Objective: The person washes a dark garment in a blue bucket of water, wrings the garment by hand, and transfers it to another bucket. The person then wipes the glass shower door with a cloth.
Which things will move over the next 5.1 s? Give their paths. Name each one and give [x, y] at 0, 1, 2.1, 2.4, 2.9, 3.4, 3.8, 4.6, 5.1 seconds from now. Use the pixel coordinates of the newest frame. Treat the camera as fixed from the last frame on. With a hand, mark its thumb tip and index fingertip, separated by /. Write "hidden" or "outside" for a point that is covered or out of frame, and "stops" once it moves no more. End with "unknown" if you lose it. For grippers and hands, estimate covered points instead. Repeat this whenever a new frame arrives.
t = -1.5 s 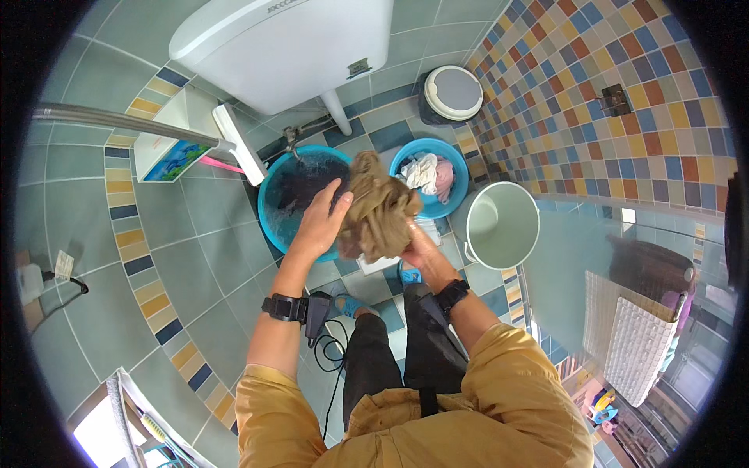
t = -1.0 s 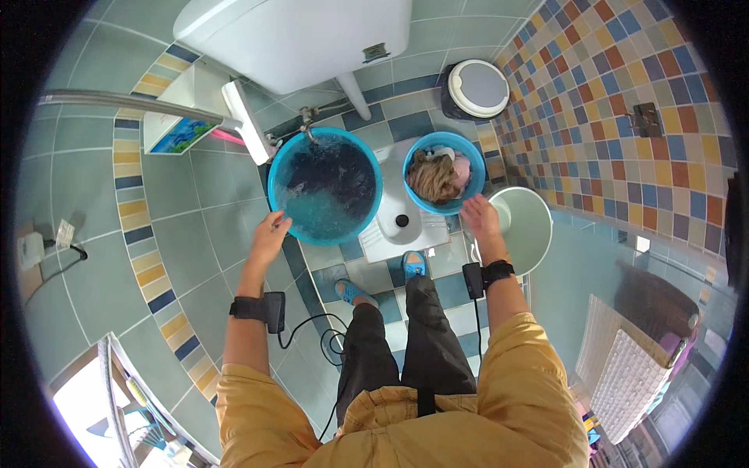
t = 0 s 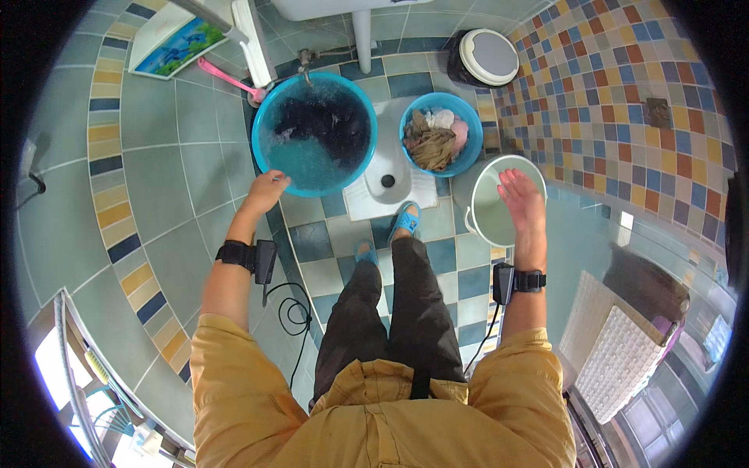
dark navy garment: [325, 123] [325, 123] [325, 123] [325, 123] [325, 123] [325, 123] [330, 122] [318, 144] [297, 144]
left hand: [287, 178]/[282, 177] [313, 92]/[312, 65] [304, 141]/[300, 126] [282, 204]/[272, 191] [279, 265]/[271, 252] [321, 191]/[318, 180] [342, 171]/[342, 151] [284, 151]/[284, 154] [259, 133]/[262, 132]
right hand: [522, 177]/[514, 171] [482, 186]/[477, 183] [468, 184]/[462, 183] [459, 187]/[453, 185] [458, 193]/[455, 190] [466, 180]/[463, 175] [475, 179]/[473, 174] [476, 184]/[475, 179] [508, 190]/[506, 184]

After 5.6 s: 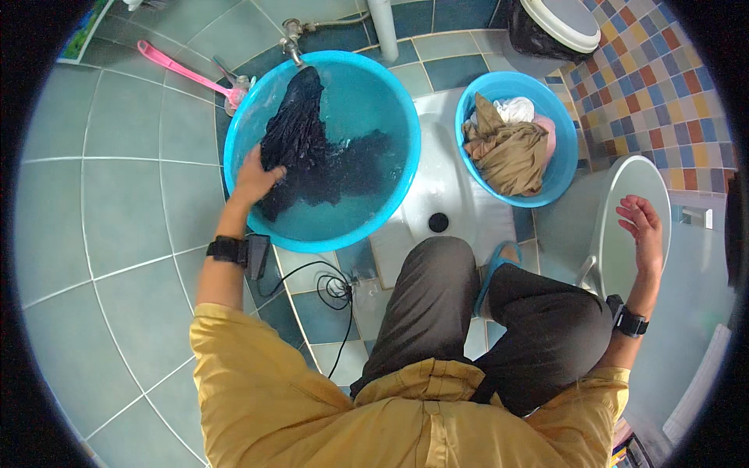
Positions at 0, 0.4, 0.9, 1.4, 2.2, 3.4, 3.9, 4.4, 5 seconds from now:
dark navy garment: [307, 152] [305, 141] [270, 143] [267, 140] [299, 149] [295, 158] [341, 161] [338, 168] [337, 181]
left hand: [281, 172]/[259, 136] [282, 187]/[271, 173] [192, 149]/[206, 145] [187, 120]/[203, 116] [308, 180]/[300, 179] [166, 163]/[190, 154] [356, 191]/[332, 159] [363, 198]/[342, 173] [274, 203]/[272, 194]
right hand: [635, 204]/[627, 198] [646, 201]/[638, 194] [643, 197]/[635, 189] [553, 164]/[545, 155] [472, 169]/[467, 163] [395, 113]/[397, 109] [380, 178]/[361, 146] [384, 177]/[369, 160] [388, 127]/[380, 124]

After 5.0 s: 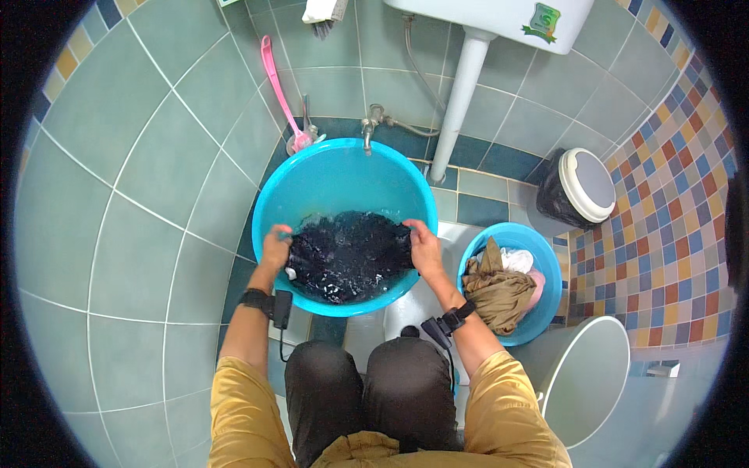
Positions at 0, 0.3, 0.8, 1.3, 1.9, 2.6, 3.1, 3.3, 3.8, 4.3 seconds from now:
dark navy garment: [349, 254] [345, 237] [361, 239] [362, 243] [338, 203] hidden [245, 36] hidden hidden [177, 49]
left hand: [288, 240]/[290, 233] [261, 190]/[269, 190] [344, 256]/[334, 228] [361, 261]/[365, 245] [280, 184]/[279, 182] unknown
right hand: [414, 230]/[408, 225] [440, 218]/[430, 212] [394, 255]/[386, 232] [395, 261]/[386, 238] [532, 315]/[528, 308] [628, 325]/[618, 306] [577, 308]/[563, 297] [493, 288]/[474, 268] [276, 34]/[328, 19] [310, 53]/[322, 42]

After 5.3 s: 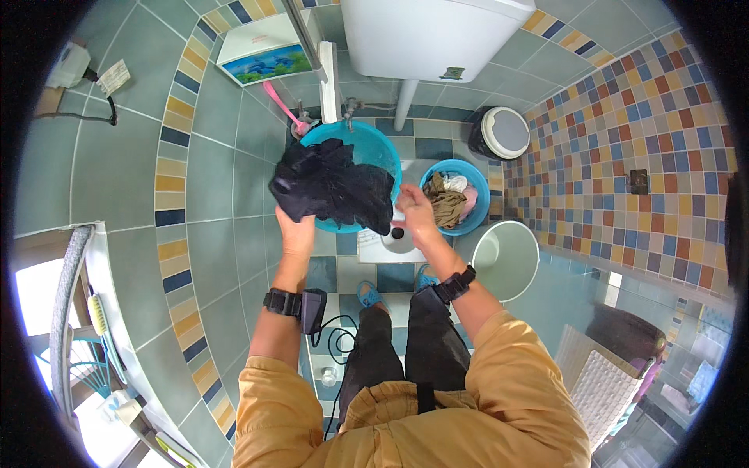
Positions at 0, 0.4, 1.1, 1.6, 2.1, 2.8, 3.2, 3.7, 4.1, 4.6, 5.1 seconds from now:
dark navy garment: [332, 187] [340, 190] [313, 202] [327, 201] [334, 203] [432, 202] [457, 195] stops
left hand: [314, 205]/[287, 187] [300, 183]/[310, 170] [268, 176]/[296, 168] [323, 181]/[316, 164] [341, 183]/[320, 166] [444, 187]/[431, 159] [359, 208]/[350, 202] [312, 242]/[313, 244] [333, 225]/[329, 230] [333, 220]/[326, 221] [329, 235]/[323, 236]
right hand: [397, 202]/[399, 179] [402, 168]/[373, 178] [357, 191]/[333, 197] [335, 229]/[338, 193] [342, 230]/[346, 203] [439, 221]/[454, 202] [483, 219]/[493, 213] [501, 225]/[500, 220] [489, 245]/[488, 241] [474, 250]/[474, 245] [471, 258]/[472, 253]

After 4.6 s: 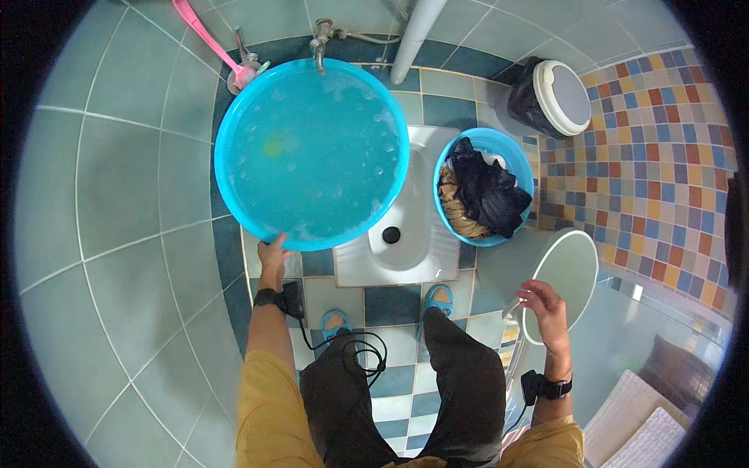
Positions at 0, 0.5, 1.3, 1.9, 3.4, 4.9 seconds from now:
large blue plastic basin: [312, 154] [303, 182] [302, 281] [301, 286] [312, 278] [334, 286]
left hand: [283, 233]/[275, 233] [279, 260]/[271, 259] [271, 332]/[262, 326] [259, 328]/[251, 324] [242, 315]/[231, 308] [248, 307]/[253, 313]
right hand: [531, 294]/[527, 284] [531, 314]/[530, 302] [500, 355]/[498, 342] [502, 364]/[499, 353] [532, 356]/[532, 343] [559, 354]/[557, 343]

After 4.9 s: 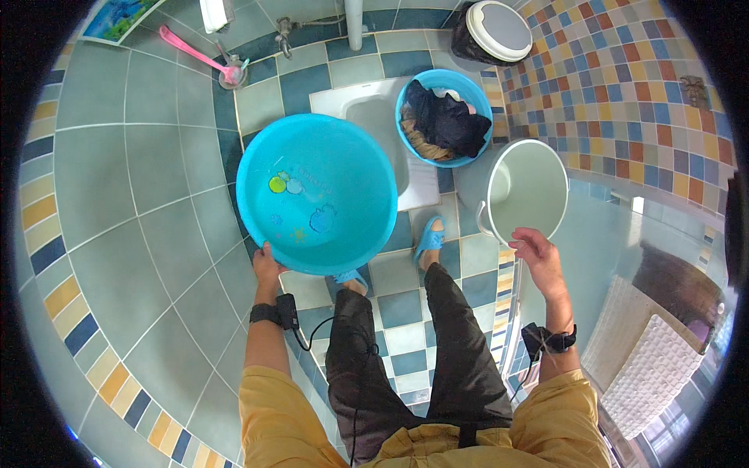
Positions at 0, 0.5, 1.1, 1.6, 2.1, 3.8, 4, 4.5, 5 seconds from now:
large blue plastic basin: [317, 194] [321, 187] [329, 175] [341, 162] [353, 143] [308, 173] [298, 182] [293, 137] [296, 136]
left hand: [267, 242]/[272, 248] [273, 230]/[279, 235] [285, 208]/[290, 213] [307, 184]/[308, 191] [350, 151]/[342, 157] [265, 155]/[260, 163] [263, 155]/[258, 163] [247, 155]/[249, 158] [274, 200]/[276, 204]
right hand: [521, 245]/[518, 235] [529, 243]/[528, 232] [525, 230]/[523, 221] [534, 220]/[531, 212] [539, 220]/[535, 211] [533, 230]/[532, 220] [529, 238]/[527, 227] [535, 214]/[533, 205] [516, 195]/[513, 188]

